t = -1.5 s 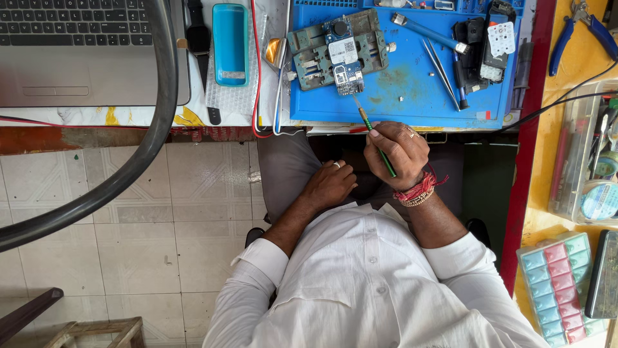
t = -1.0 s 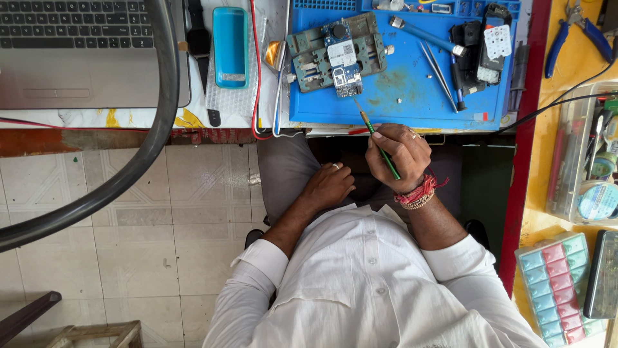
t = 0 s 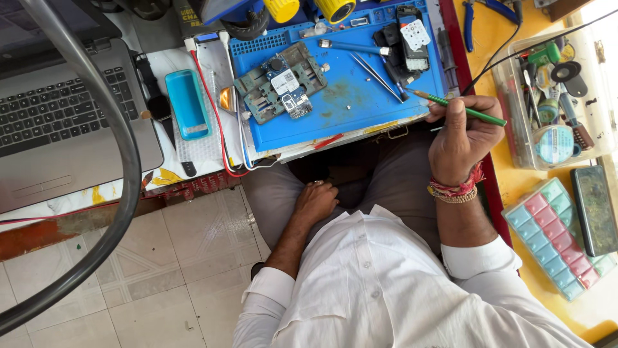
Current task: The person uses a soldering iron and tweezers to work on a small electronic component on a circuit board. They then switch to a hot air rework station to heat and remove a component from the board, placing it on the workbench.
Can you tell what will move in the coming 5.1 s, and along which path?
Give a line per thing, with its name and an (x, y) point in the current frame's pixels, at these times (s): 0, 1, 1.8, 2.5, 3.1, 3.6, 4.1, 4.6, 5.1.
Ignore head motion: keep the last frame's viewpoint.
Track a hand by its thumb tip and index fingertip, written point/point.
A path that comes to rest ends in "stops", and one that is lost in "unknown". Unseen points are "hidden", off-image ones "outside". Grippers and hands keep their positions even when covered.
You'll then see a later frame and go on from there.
green-handled precision blade tool: (457, 106) (476, 99) (448, 83) (421, 77) (387, 144) (353, 194) (354, 195) (333, 104) (291, 70)
left hand: (337, 202)/(332, 198) (335, 198)/(330, 198) (341, 195)/(334, 197) (344, 188)/(335, 192) (355, 180)/(352, 177) (348, 189)/(345, 186) (345, 192)/(344, 192) (344, 210)/(339, 206) (348, 204)/(343, 198)
right hand: (457, 100)/(462, 101) (479, 92)/(478, 93) (444, 74)/(449, 74) (415, 70)/(420, 70) (375, 143)/(384, 142) (362, 207)/(358, 199) (355, 214)/(359, 203) (326, 104)/(330, 100) (283, 69)/(286, 65)

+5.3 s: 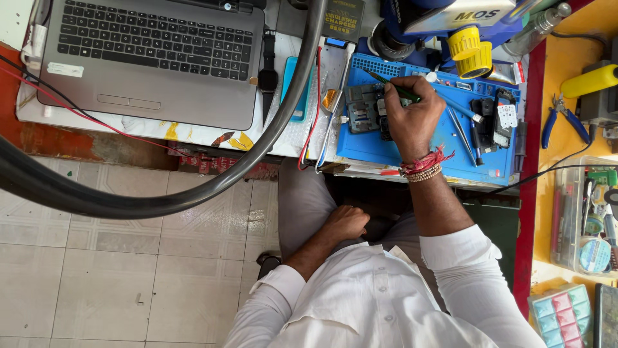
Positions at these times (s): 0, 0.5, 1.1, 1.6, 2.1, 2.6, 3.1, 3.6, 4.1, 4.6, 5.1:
green-handled precision blade tool: (397, 88) (395, 84) (392, 83) (395, 85) (461, 130) (482, 187) (469, 186) (477, 199) (442, 217) (382, 213) (367, 212)
left hand: (363, 233)/(360, 226) (364, 233)/(361, 225) (365, 233)/(362, 225) (365, 232)/(361, 224) (365, 231)/(361, 223) (365, 229)/(359, 221) (365, 231)/(360, 223) (376, 225)/(372, 219) (433, 211)/(437, 203) (397, 203)/(394, 197) (379, 203)/(375, 198)
right hand: (389, 84)/(395, 82) (386, 79)/(392, 78) (382, 79)/(389, 78) (386, 80)/(391, 79) (467, 125)/(466, 134) (484, 183)/(485, 189) (469, 180)/(473, 188) (471, 191)/(482, 198) (447, 237)/(452, 228) outside (577, 72)/(604, 77)

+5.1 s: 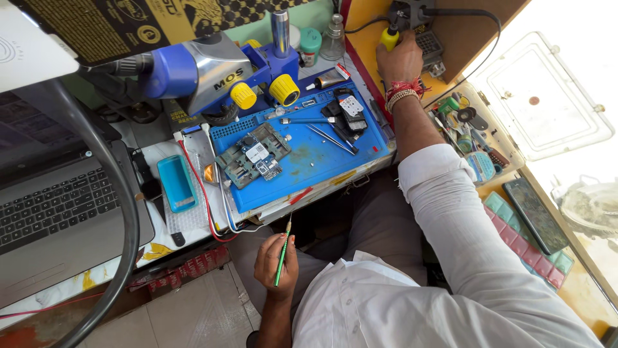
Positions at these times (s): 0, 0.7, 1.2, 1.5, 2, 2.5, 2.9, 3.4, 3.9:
green-handled precision blade tool: (284, 251) (284, 239) (285, 216) (293, 214) (301, 208) stops
black corded soldering iron: (430, 13) hidden hidden hidden (385, 176) (373, 168) (369, 159) (365, 164) (371, 173)
left hand: (291, 237)/(282, 236) (292, 224)/(284, 223) (293, 209)/(286, 205) (299, 206)/(295, 202) (306, 202)/(303, 198) stops
right hand: (381, 45)/(401, 38) (396, 42)/(405, 45) unknown

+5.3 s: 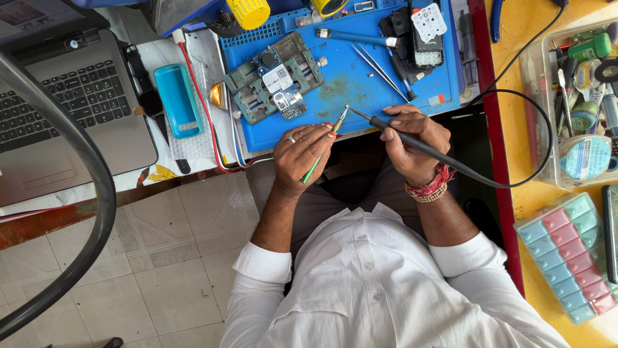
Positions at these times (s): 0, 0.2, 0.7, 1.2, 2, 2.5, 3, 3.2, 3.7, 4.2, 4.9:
black corded soldering iron: (415, 143) (414, 143) (415, 143) (416, 144) (432, 119) (423, 122) stops
right hand: (389, 123)/(397, 129) (389, 123)/(397, 128) (388, 124)/(397, 129) (390, 125)/(400, 129) (407, 110)/(407, 106) (398, 109)/(404, 111) stops

